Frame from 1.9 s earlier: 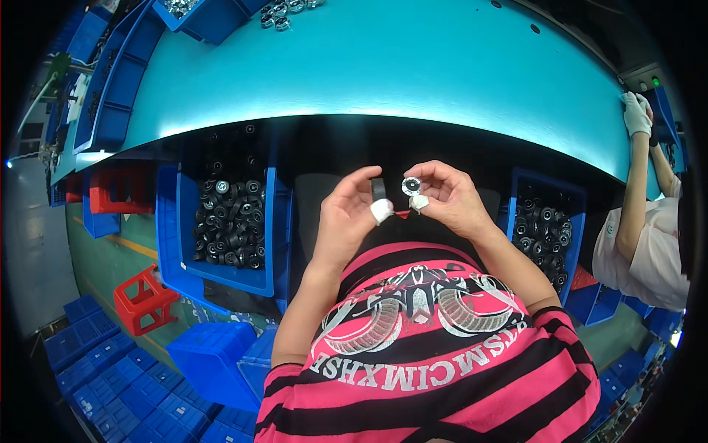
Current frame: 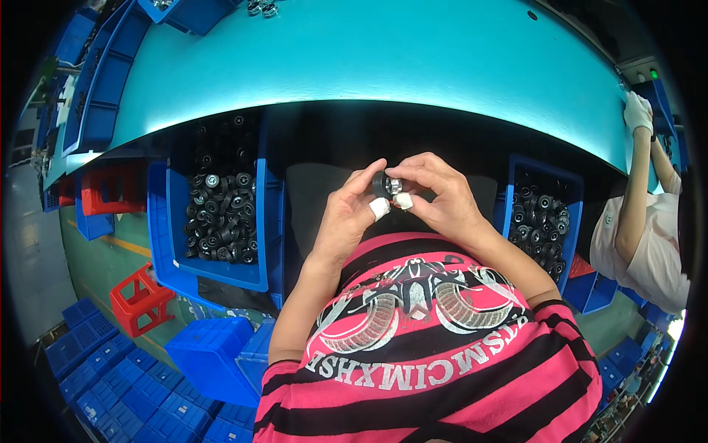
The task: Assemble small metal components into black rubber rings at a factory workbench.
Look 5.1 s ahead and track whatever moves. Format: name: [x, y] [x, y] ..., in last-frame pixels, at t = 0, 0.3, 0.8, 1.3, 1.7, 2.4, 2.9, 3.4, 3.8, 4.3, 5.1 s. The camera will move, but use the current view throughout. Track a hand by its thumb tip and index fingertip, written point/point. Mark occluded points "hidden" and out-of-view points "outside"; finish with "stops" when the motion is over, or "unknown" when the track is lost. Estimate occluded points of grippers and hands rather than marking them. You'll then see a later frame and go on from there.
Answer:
chrome wheel hub: [394, 186] [398, 180] [389, 184] [386, 184] [377, 184] [374, 190] [373, 183] [377, 186] [385, 187] [383, 189] [376, 182]
left hand: [390, 205]/[385, 162] [390, 200]/[385, 160] [378, 197]/[384, 163] [386, 196]/[383, 163] [379, 186]/[381, 164] [376, 185]/[378, 170] [379, 184]/[380, 163] [378, 186]/[384, 167] [389, 202]/[389, 165] [382, 201]/[382, 169] [383, 193]/[380, 163]
right hand: [405, 197]/[395, 175] [399, 197]/[398, 169] [397, 202]/[396, 179] [399, 197]/[400, 188] [392, 194]/[384, 177] [392, 202]/[381, 181] [392, 191]/[380, 174] [393, 189]/[382, 178] [392, 188]/[382, 178] [384, 190]/[380, 184] [393, 179]/[381, 174]

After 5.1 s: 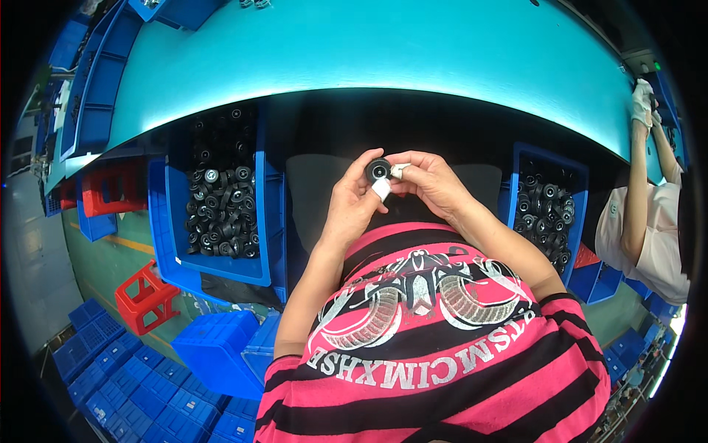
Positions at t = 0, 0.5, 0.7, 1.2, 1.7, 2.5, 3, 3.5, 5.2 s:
black rubber ring: hidden hidden hidden hidden hidden outside outside outside [361, 147]
left hand: [386, 184]/[383, 152] [388, 185]/[386, 154] [389, 191]/[384, 156] [387, 188]/[375, 159] [379, 191]/[366, 170] [206, 220]/[187, 209] [327, 165]/[329, 148] [355, 167]/[360, 151] [320, 132]/[358, 107]
right hand: [397, 168]/[384, 164] [395, 173]/[381, 169] [391, 174]/[379, 169] [387, 175]/[377, 166] [388, 174]/[373, 173] outside outside outside outside

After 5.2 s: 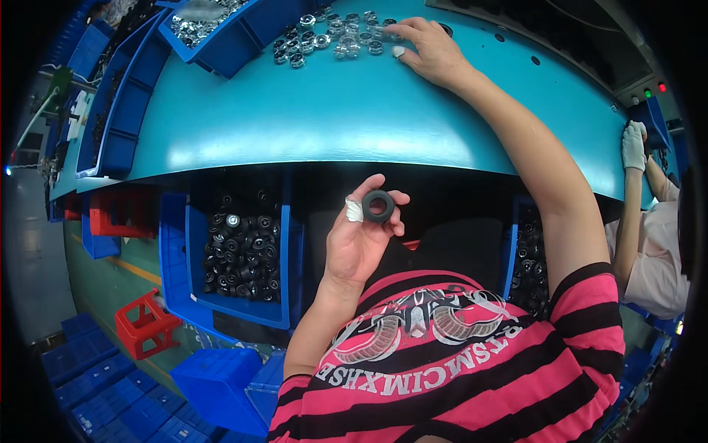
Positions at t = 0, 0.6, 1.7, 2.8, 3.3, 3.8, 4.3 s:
black rubber ring: [377, 206] [372, 215] [387, 224] [389, 225] [388, 222] [395, 225] [400, 224]
chrome wheel hub: hidden [435, 142] [424, 218] [424, 220] [426, 218] [423, 224] [411, 225]
left hand: [348, 198]/[379, 176] [341, 208]/[366, 206] [403, 243]/[382, 199] [392, 244]/[387, 203] [391, 243]/[388, 200] [402, 245]/[395, 205] [404, 243]/[402, 206]
right hand: [399, 51]/[388, 31] [439, 149]/[432, 129] [424, 232]/[420, 208] [425, 235]/[421, 210] [427, 233]/[421, 206] [423, 239]/[422, 215] [415, 240]/[419, 223]

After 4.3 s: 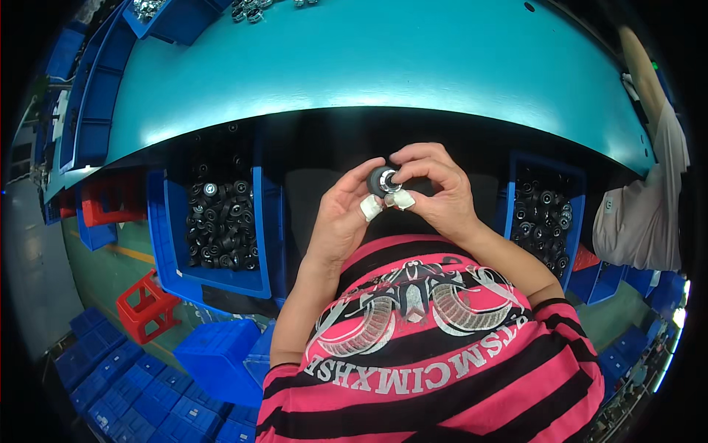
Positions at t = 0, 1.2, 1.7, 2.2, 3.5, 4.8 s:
chrome wheel hub: [389, 181] [371, 187] [374, 187] [378, 181] [384, 189] [395, 183]
left hand: [381, 201]/[379, 159] [376, 185]/[375, 165] [379, 185]/[380, 168] [380, 186]/[381, 160] [390, 204]/[386, 169] [393, 203]/[395, 165]
right hand: [395, 197]/[398, 178] [386, 202]/[378, 176] [390, 199]/[380, 178] [395, 187]/[382, 173] [396, 188]/[385, 191] [404, 184]/[399, 191]

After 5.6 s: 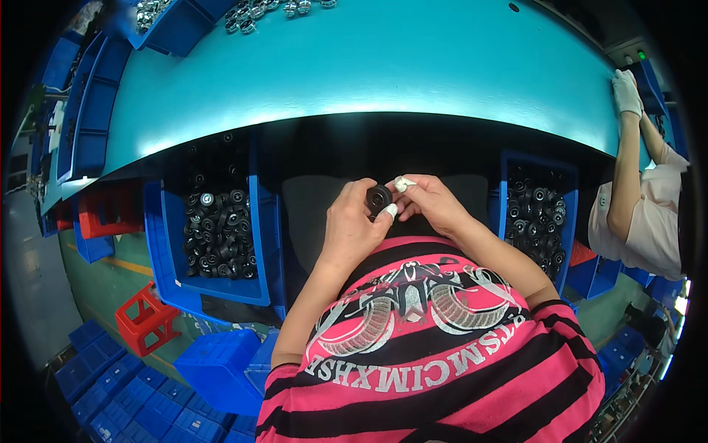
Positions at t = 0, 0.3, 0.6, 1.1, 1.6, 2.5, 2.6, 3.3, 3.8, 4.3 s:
black rubber ring: [378, 198] [377, 196] [314, 202] hidden hidden hidden hidden hidden hidden hidden
chrome wheel hub: [378, 198] [378, 196] [313, 201] hidden hidden hidden hidden hidden hidden hidden
black rubber ring: hidden hidden outside outside outside hidden hidden hidden [340, 196] [345, 196]
left hand: [384, 209]/[374, 188] [382, 208]/[374, 186] [319, 212]/[304, 191] [309, 200]/[307, 179] [378, 189]/[375, 177] [376, 189]/[374, 174] [377, 188]/[375, 174] [334, 174]/[366, 157] [316, 174]/[342, 180] [333, 172]/[350, 186]
right hand: [398, 184]/[385, 191] [396, 185]/[383, 193] [425, 199]/[419, 189] outside outside outside outside [364, 217]/[347, 177] [345, 88]/[336, 54] outside

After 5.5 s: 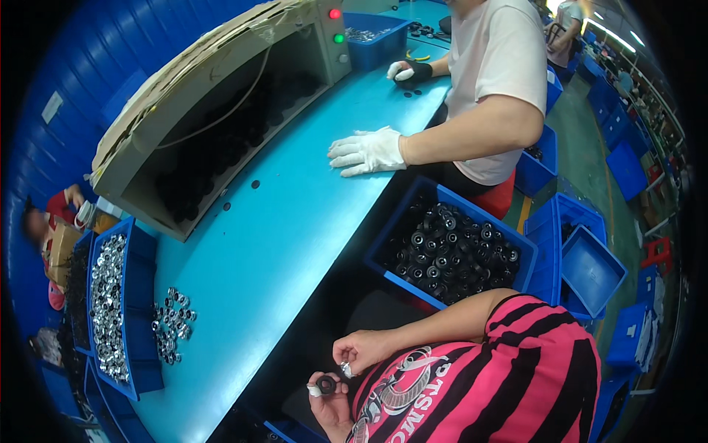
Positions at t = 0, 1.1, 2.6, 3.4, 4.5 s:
chrome wheel hub: [345, 368] [339, 372] [326, 370] [329, 366] [329, 380]
left hand: [307, 387]/[318, 375] [302, 375]/[317, 369] [308, 396]/[313, 377] [331, 389]/[308, 386] [343, 386]/[318, 372]
right hand: [349, 375]/[341, 366] [343, 381]/[334, 372] [335, 375]/[322, 366] [341, 371]/[325, 362] [339, 379]/[324, 379]

